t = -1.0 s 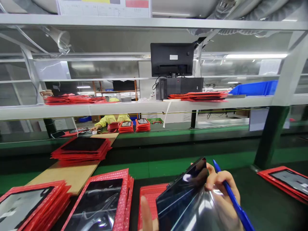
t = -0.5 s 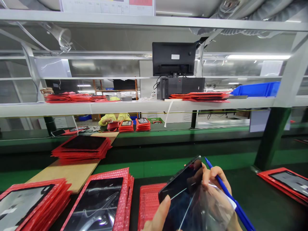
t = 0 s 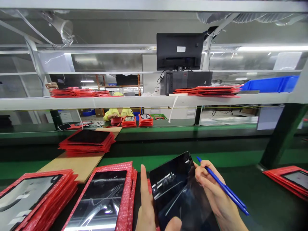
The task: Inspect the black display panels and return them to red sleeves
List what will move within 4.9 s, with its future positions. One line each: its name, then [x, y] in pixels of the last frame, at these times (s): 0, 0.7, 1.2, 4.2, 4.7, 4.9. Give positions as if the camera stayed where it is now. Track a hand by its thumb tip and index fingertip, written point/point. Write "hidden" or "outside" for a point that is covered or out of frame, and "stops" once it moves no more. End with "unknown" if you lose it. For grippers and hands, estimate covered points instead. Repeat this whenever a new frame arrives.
black display panel with silver back: [179, 200] [175, 212] [175, 221] outside stops
blue pen: [222, 185] [224, 180] [205, 184] outside outside outside
clear protective film: [200, 205] [215, 220] [184, 221] hidden hidden hidden
right hand: [197, 173]/[202, 167] [205, 172]/[211, 169] [191, 176]/[194, 165] [184, 230]/outside outside outside

